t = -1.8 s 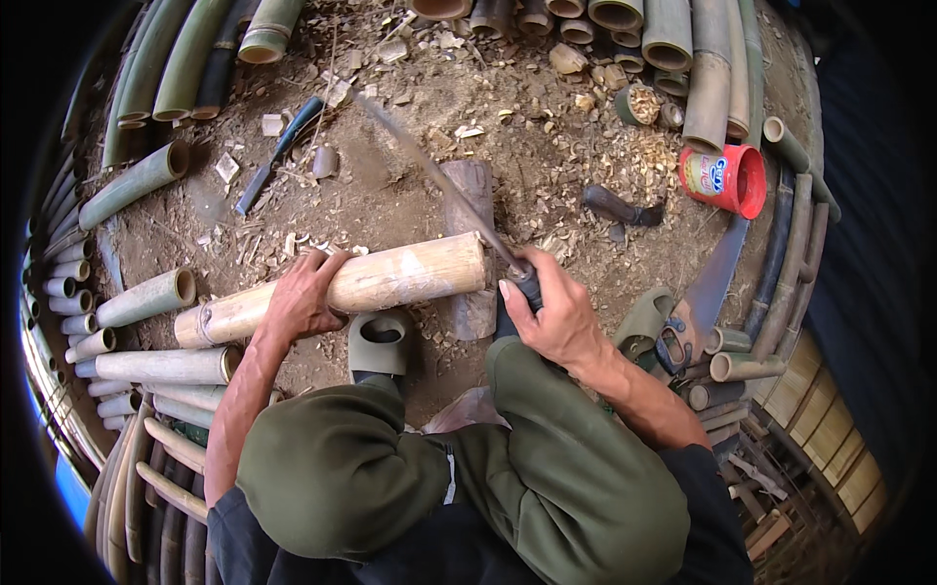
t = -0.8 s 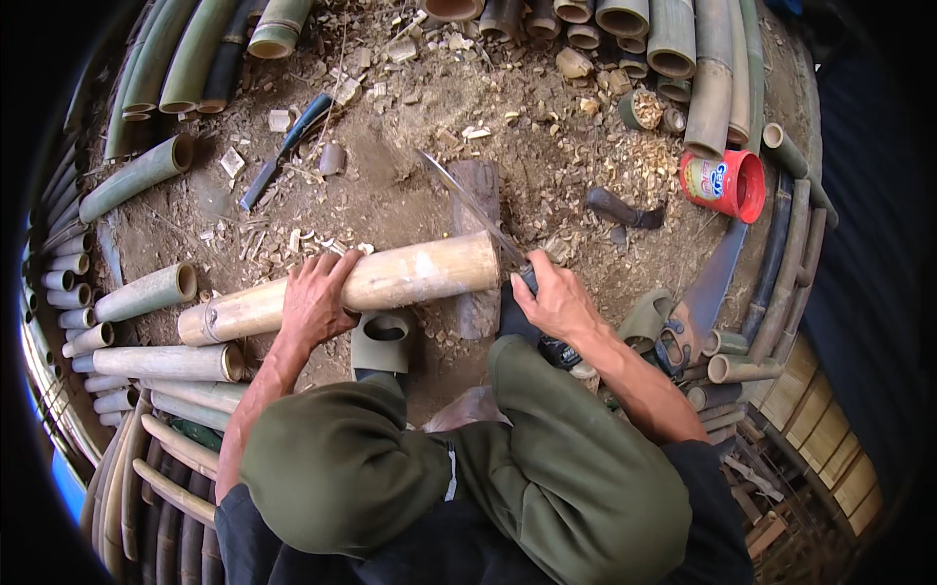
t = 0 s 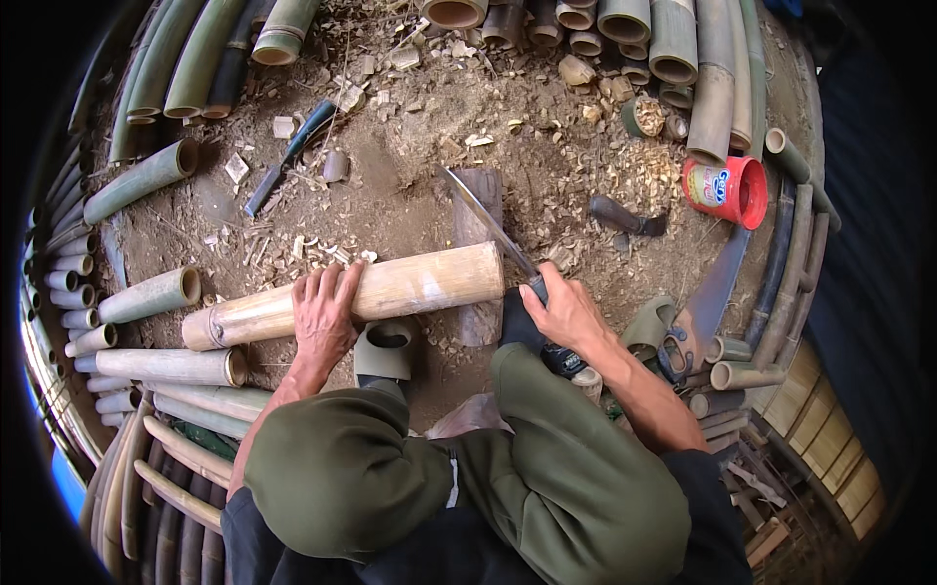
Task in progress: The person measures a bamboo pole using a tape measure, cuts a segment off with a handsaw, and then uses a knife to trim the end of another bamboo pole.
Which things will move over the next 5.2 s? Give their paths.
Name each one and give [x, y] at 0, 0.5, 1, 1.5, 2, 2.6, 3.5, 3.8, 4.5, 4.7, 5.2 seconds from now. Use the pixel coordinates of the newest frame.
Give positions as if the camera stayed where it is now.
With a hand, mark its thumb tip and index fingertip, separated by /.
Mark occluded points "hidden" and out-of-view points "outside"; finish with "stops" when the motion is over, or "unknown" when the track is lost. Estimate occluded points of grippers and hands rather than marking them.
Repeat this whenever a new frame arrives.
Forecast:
machete: [502, 240] [513, 236] [498, 192] [532, 267] [478, 200] [508, 239] [505, 230] [500, 193] [506, 233] [530, 204] [503, 236]
right hand: [524, 288]/[539, 276] [537, 302]/[552, 279] [529, 293]/[544, 270] [532, 291]/[548, 272] [522, 295]/[537, 273] [528, 289]/[542, 278] [528, 299]/[541, 286] [526, 299]/[542, 272] [530, 292]/[542, 276] [532, 298]/[545, 276] [525, 293]/[541, 281]

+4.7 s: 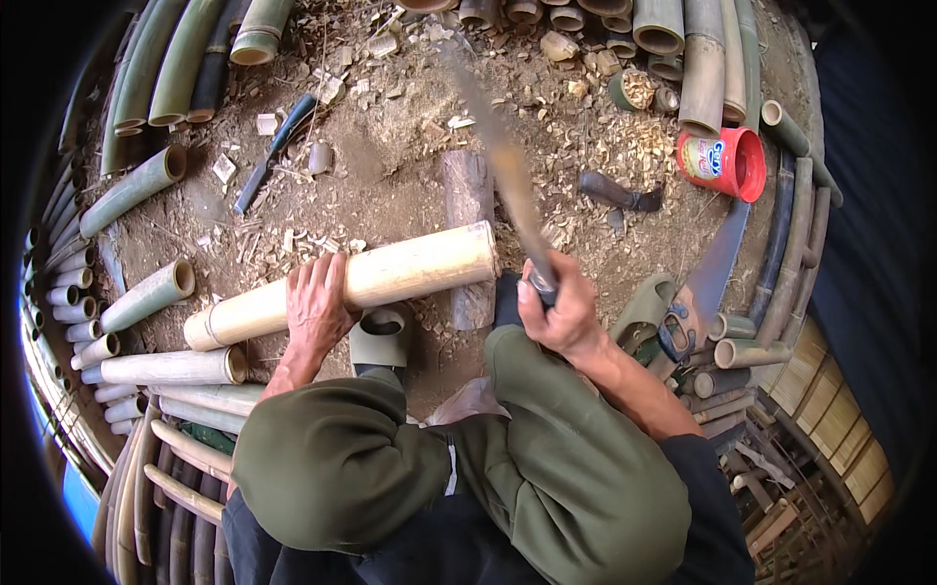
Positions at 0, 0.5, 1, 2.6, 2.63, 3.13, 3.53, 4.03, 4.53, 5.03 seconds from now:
machete: [511, 183] [488, 218] [489, 210] [613, 118] [608, 114] [606, 105] stops
pale yellow bamboo tube: [344, 284] [341, 285] [313, 295] [157, 336] stops
short brown wooden log: [470, 237] [470, 237] [470, 237] [425, 206] [420, 200] [424, 182] stops
left hand: [349, 303]/[338, 254] [346, 300]/[343, 255] [357, 293]/[357, 245] [431, 238]/[438, 179] [430, 233]/[430, 172] [355, 337]/[335, 275] [406, 308]/[381, 297] [412, 311]/[392, 311] [392, 307]/[380, 311] [343, 348]/[340, 356]
right hand: [519, 279]/[532, 255] [515, 274]/[531, 261] [532, 261]/[538, 254] [637, 174]/[645, 148] [634, 168]/[642, 142] [616, 298]/[625, 275] [606, 326]/[612, 311] [531, 323]/[535, 315] [534, 347]/[535, 346] outside

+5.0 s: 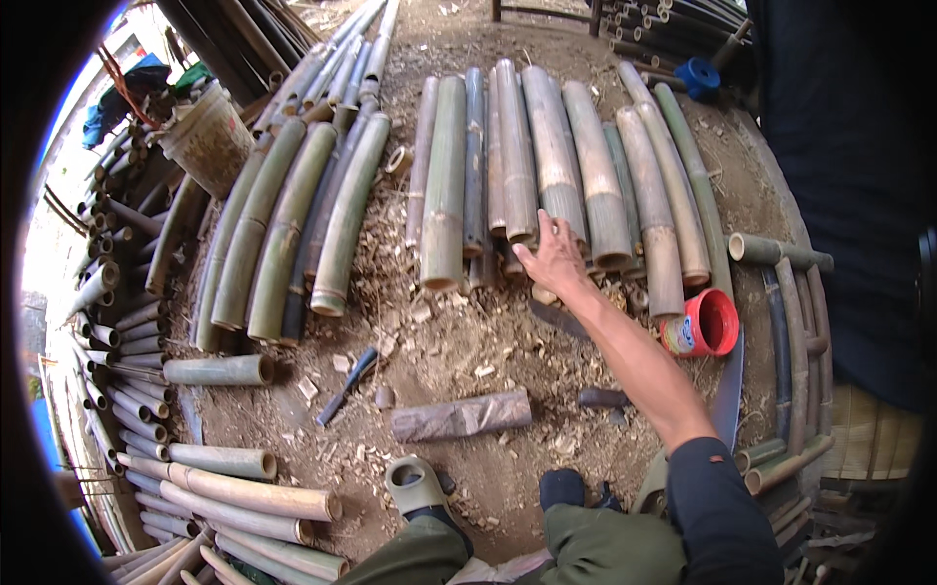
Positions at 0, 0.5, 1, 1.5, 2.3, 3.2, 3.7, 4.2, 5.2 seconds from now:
pinkish-tan bamboo pole: [515, 149] [504, 220] [385, 231] [375, 200] [379, 207] stops
thick green bamboo pole: [444, 178] [444, 178] [444, 178] [494, 146] [479, 154] stops
slim pinkish-brown bamboo pole: [420, 158] [420, 158] [420, 158] [420, 158] [409, 167] [437, 180] stops
gray-brown bamboo pole: hidden hidden hidden [433, 183] [433, 183] [449, 188] [434, 191] [401, 204] [403, 221]
left hand: [403, 536]/[399, 543] [417, 456]/[414, 454] [396, 342]/[390, 328] [376, 303]/[345, 274] [402, 249]/[395, 234] [446, 269]/[463, 253] [450, 299]/[423, 286] [404, 306]/[386, 304] [410, 384]/[389, 363]
right hand: [521, 253]/[547, 216] [545, 297]/[505, 297] [423, 308]/[447, 256] [546, 214]/[552, 176] [543, 246]/[541, 220] [534, 244]/[542, 220] [544, 289]/[552, 249] [542, 325]/[549, 288] [494, 432]/[479, 386]

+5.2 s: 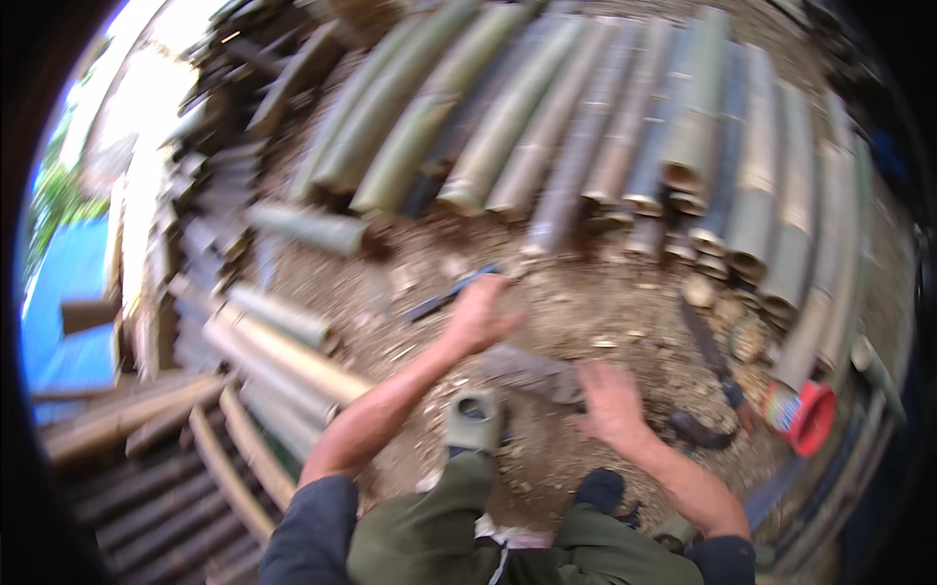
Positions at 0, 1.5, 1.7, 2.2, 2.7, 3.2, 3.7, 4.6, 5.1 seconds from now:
short brown wooden log: [539, 376] [539, 376] [539, 376] [539, 376] [539, 376] [539, 376] [580, 368] [576, 519] [576, 519]
short green bamboo tube: [278, 414] [263, 512] [226, 533] [493, 477] [545, 543] [511, 540] [521, 508] [545, 557] [555, 532]
left hand: [523, 319]/[509, 285] [312, 468]/[332, 445] [336, 488]/[323, 442] [347, 437]/[321, 453] [299, 389]/[291, 366] [540, 431]/[498, 374] [529, 457]/[526, 423] [540, 391]/[589, 401] [556, 453]/[554, 430]
right hand: [579, 407]/[591, 355] [533, 426]/[519, 363] [370, 463]/[369, 387] [585, 358]/[619, 325] [541, 460]/[598, 446] [592, 425]/[611, 418] [615, 382]/[630, 353] [615, 388]/[568, 375] [563, 431]/[605, 411]

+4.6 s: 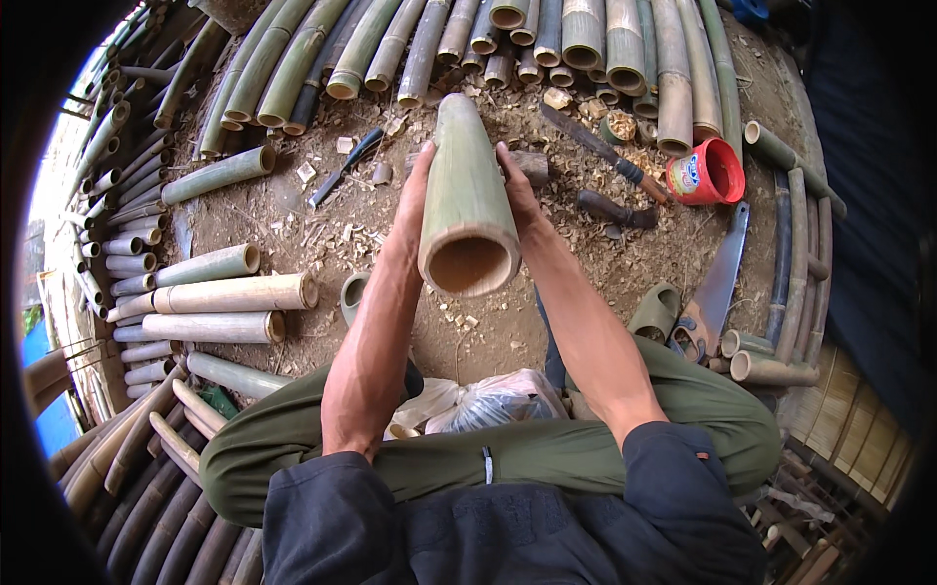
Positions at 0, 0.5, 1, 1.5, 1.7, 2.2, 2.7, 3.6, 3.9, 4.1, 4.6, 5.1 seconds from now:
machete: [602, 149] [602, 149] [602, 149] [602, 149] [602, 149] [602, 149] [602, 149] [605, 148] [608, 110] [598, 87] [530, 132] [532, 124]
short brown wooden log: [505, 167] [505, 167] [505, 167] [468, 148] [469, 146] [462, 170] stops
short green bamboo tube: [467, 193] [485, 222] [504, 220] [528, 184] [497, 228] [499, 250] [486, 229] [474, 202] [468, 176] [463, 172] stops
left hand: [429, 149]/[479, 159] [484, 256]/[479, 254] [467, 252]/[452, 208] [462, 196]/[456, 152] [456, 194]/[448, 153] [451, 175]/[429, 177] [483, 188]/[472, 193] [497, 207]/[478, 205] [474, 171]/[445, 186] [467, 153]/[442, 178] [465, 154]/[441, 176] [460, 153]/[440, 180]
right hand: [497, 145]/[457, 159] [481, 232]/[516, 213] [501, 238]/[512, 210] [526, 226]/[538, 203] [494, 267]/[515, 232] [497, 264]/[534, 224] [687, 70]/[693, 38] [644, 183]/[648, 167] [637, 149]/[639, 143] [631, 118]/[632, 118] [569, 127]/[597, 125] [571, 117]/[608, 116]

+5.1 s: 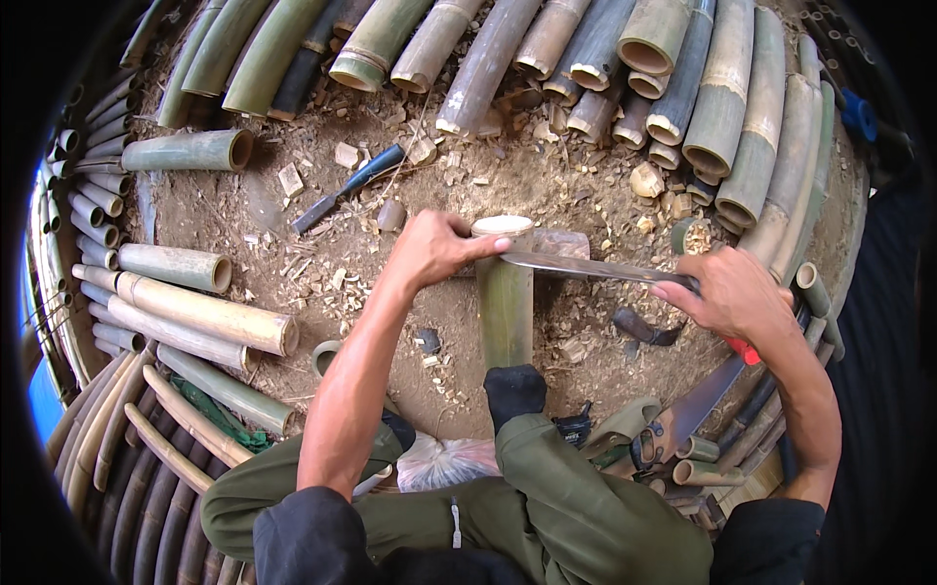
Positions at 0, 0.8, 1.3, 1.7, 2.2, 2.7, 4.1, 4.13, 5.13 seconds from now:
machete: [615, 272] [757, 362] [717, 363] [599, 266] [636, 280] [636, 280] [722, 336] [725, 335] [716, 312]
gray-brown bamboo pole: [488, 61] [488, 61] [488, 61] outside outside [607, 402] hidden hidden outside
left hand: [505, 254]/[466, 248] [516, 304]/[504, 279] [508, 307]/[478, 289] [483, 143]/[427, 103] [481, 167]/[539, 187] [441, 197]/[492, 96] outside outside outside
right hand: [665, 287]/[699, 284] [753, 389]/[759, 372] [669, 404]/[709, 389] [553, 334]/[597, 310] [596, 216]/[588, 192] [726, 349]/[594, 375] [664, 365]/[674, 339] [668, 366]/[679, 340] [709, 347]/[711, 328]

